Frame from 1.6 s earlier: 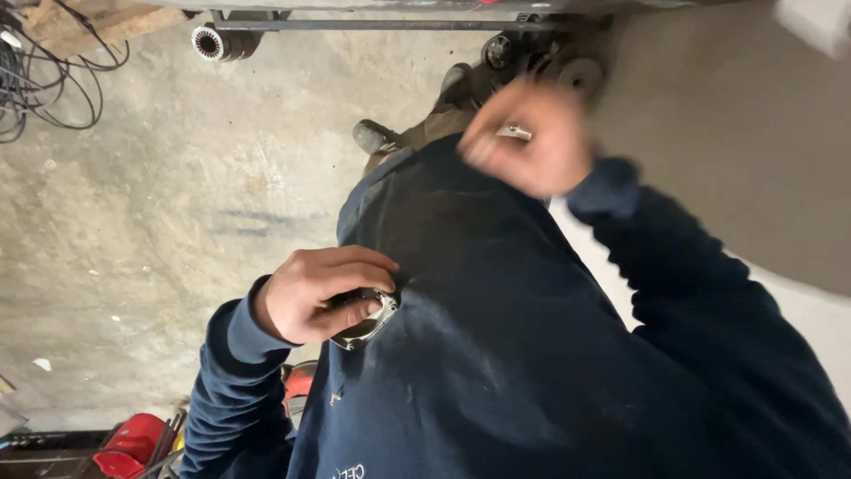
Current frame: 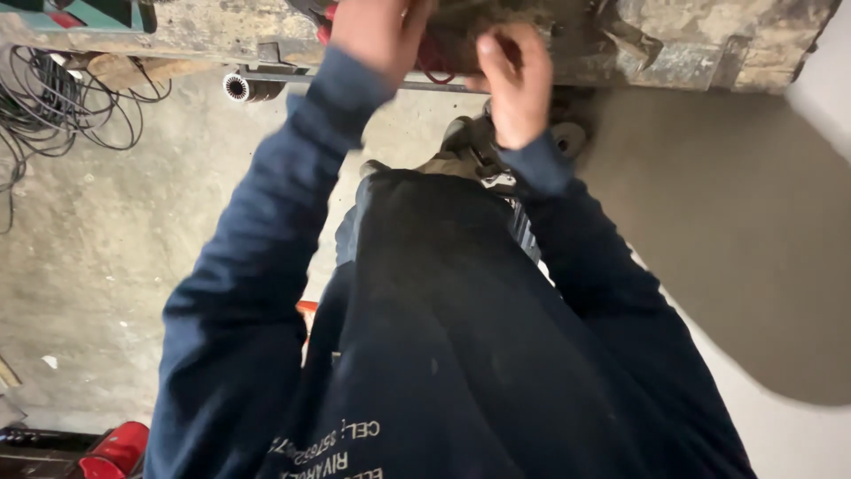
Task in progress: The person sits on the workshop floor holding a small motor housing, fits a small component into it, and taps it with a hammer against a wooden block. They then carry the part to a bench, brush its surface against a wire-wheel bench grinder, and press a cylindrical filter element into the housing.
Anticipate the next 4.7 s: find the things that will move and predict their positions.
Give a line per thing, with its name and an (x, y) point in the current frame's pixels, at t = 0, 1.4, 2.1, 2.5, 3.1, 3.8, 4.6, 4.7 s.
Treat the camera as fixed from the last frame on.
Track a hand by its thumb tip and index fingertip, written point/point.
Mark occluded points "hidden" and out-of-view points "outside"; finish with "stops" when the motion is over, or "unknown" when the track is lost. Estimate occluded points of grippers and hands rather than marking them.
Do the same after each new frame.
small dark screw: hidden (321, 255) (317, 258) (327, 261) (339, 261) (336, 261) (358, 260) (376, 244)
left hand: (421, 19)/(415, 4) (315, 259)/(312, 255) (315, 258)/(311, 254) (323, 259)/(319, 256) (333, 262)/(328, 258) (333, 261)/(328, 256) (353, 261)/(347, 256) (360, 258)/(354, 252)
right hand: (485, 46)/(486, 38) (327, 256)/(323, 249) (319, 265)/(318, 253) (329, 266)/(324, 258) (330, 269)/(345, 252) (324, 269)/(338, 254) (347, 263)/(370, 248) (352, 264)/(375, 249)

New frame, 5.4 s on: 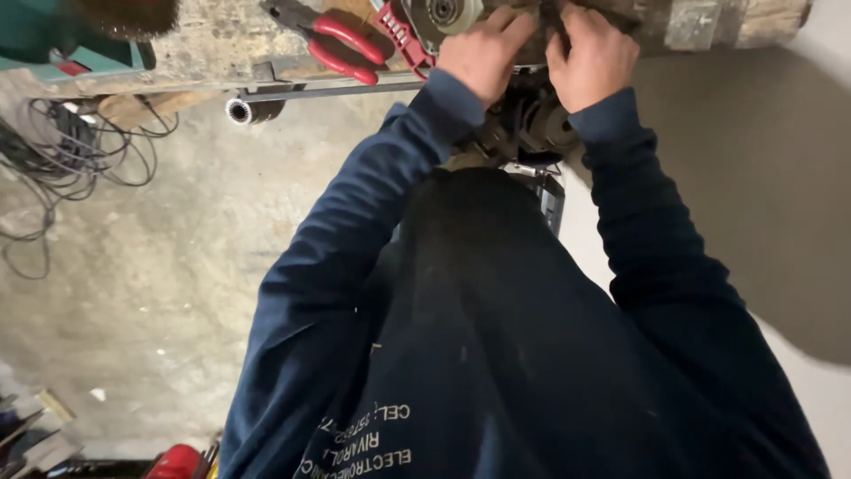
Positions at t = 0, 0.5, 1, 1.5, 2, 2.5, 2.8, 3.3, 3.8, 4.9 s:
small dark screw: (485, 128) (559, 46) (563, 74) (510, 144) (502, 159) (498, 167) (493, 169) (480, 161) (476, 161) hidden
left hand: (509, 54)/(527, 26) (527, 21)/outside (542, 40)/(549, 16) (497, 148)/(500, 136) (486, 166)/(490, 147) (481, 172)/(489, 156) (478, 175)/(484, 154) (468, 171)/(468, 157) (468, 169)/(468, 152) (449, 86)/(429, 8)
right hand: (556, 33)/(560, 7) (569, 47)/(571, 41) (570, 83)/(571, 80) (524, 144)/(529, 142) (514, 158)/(518, 151) (510, 165)/(503, 165) (496, 169)/(500, 160) (485, 154)/(488, 156) (478, 163)/(491, 163) (505, 42)/(515, 36)

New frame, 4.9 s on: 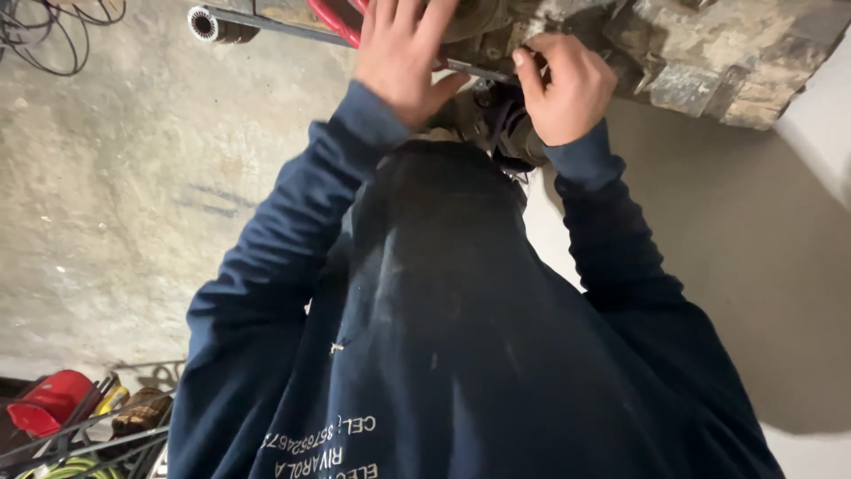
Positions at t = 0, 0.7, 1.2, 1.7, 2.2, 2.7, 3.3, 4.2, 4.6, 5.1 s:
grey metal motor housing: (476, 13) outside outside (567, 14) (544, 89) (481, 132) (418, 229) (387, 277) (396, 271) (397, 267)
left hand: (453, 86)/outside outside (533, 10)/outside (560, 52)/outside (524, 111)/(533, 86) (464, 169)/(471, 180) (398, 269)/(348, 265) (397, 324)/(353, 251) (403, 317)/(362, 233) (403, 321)/(363, 222)
right hand: (519, 56)/(532, 54) (532, 55)/(545, 51) (519, 65)/(530, 60) (513, 75)/(525, 60) (521, 77)/(538, 55) (484, 163)/(504, 68) (420, 227)/(421, 170) (420, 256)/(410, 281) (411, 257)/(411, 268) (418, 240)/(408, 264)

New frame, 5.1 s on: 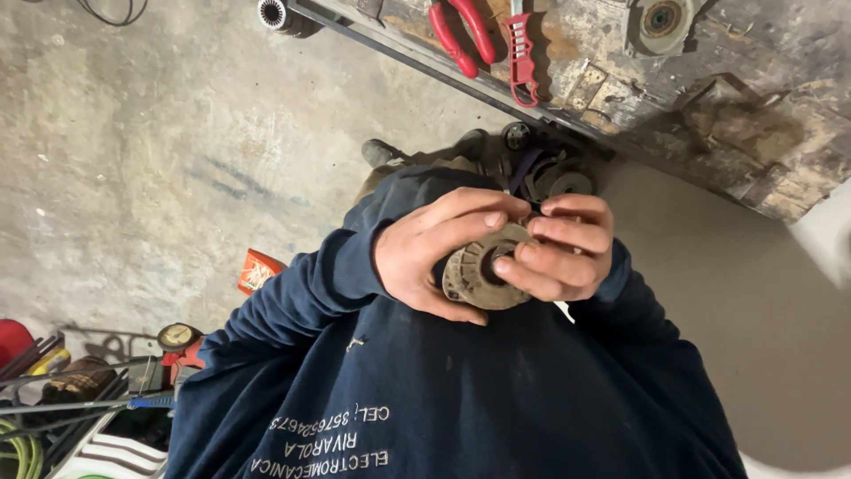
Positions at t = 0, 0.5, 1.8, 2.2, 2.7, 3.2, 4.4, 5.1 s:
grey metal motor housing: (488, 267) (475, 253) (452, 44) (510, 77) (561, 109) (517, 88) (402, 321) (383, 416)
left hand: (480, 320)/(499, 215) (456, 313)/(484, 184) (434, 96)/outside (496, 133)/(520, 12) (545, 167)/(564, 51) (511, 143)/(509, 28) (379, 317)/(426, 343) (373, 407)/(404, 443)
right hand: (508, 248)/(501, 267) (486, 244)/(477, 253) (595, 122)/(634, 98) (619, 122)/(622, 109) (737, 53)/(747, 47) (695, 69)/(694, 77) (389, 322)/(419, 302) (375, 406)/(398, 396)

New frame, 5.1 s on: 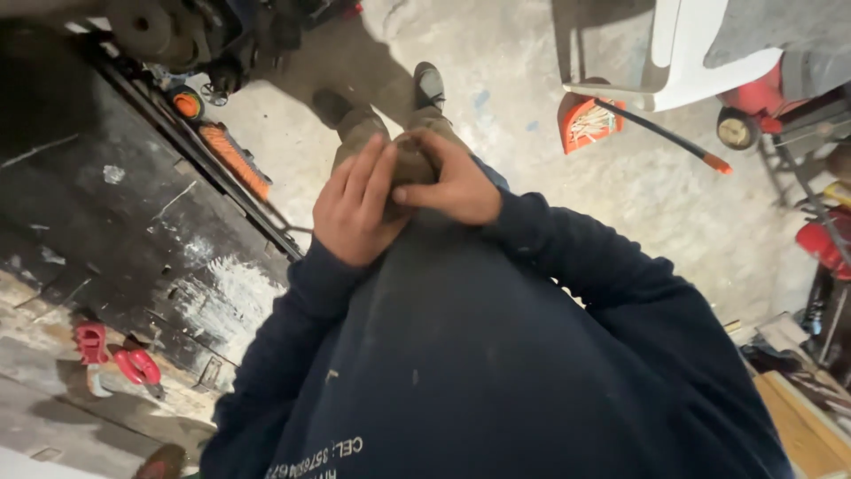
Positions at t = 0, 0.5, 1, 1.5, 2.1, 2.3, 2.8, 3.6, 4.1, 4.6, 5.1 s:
grey metal motor housing: (407, 173) (289, 185) (375, 320) (492, 385) (510, 381) (480, 343) (445, 324) (498, 298) (452, 224) (447, 99) (426, 92)
wooden block: hidden hidden hidden hidden (369, 287) (369, 287) (360, 274) (443, 335) (522, 173) (469, 85) (461, 87)
left hand: (401, 202)/(389, 149) (322, 203)/(241, 185) (396, 301)/(364, 339) (498, 372)/(487, 397) (502, 381)/(514, 381) (474, 350)/(488, 336) (439, 337)/(451, 315) (489, 310)/(509, 281) (450, 242)/(451, 199) (452, 116)/(438, 82) (429, 104)/(417, 74)
right hand: (399, 200)/(394, 145) (305, 185)/(274, 154) (322, 264)/(320, 261) (427, 326)/(414, 324) (400, 304)/(387, 299) (372, 288)/(364, 285) (359, 285)/(351, 288) (440, 351)/(454, 354) (521, 206)/(532, 193) (492, 113)/(492, 88) (490, 111)/(491, 97)

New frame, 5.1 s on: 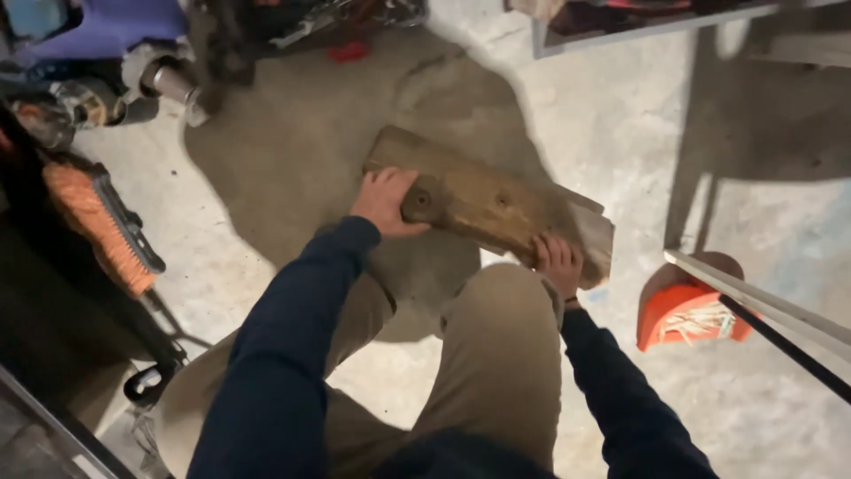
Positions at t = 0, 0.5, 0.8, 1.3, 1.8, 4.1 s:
grey metal motor housing: (422, 201) (419, 243) (450, 167) (498, 180) (488, 198) (495, 205)
wooden block: (489, 206) (503, 223) (517, 196) (520, 195) (502, 201) (502, 201)
left hand: (422, 222)/(413, 167) (406, 261)/(429, 221) (455, 198)/(458, 148) (498, 205)/(490, 152) (485, 222)/(481, 172) (497, 228)/(482, 173)
right hand: (530, 256)/(537, 236) (528, 259)/(522, 221) (552, 214)/(545, 185) (554, 228)/(587, 166) (538, 238)/(571, 177) unknown

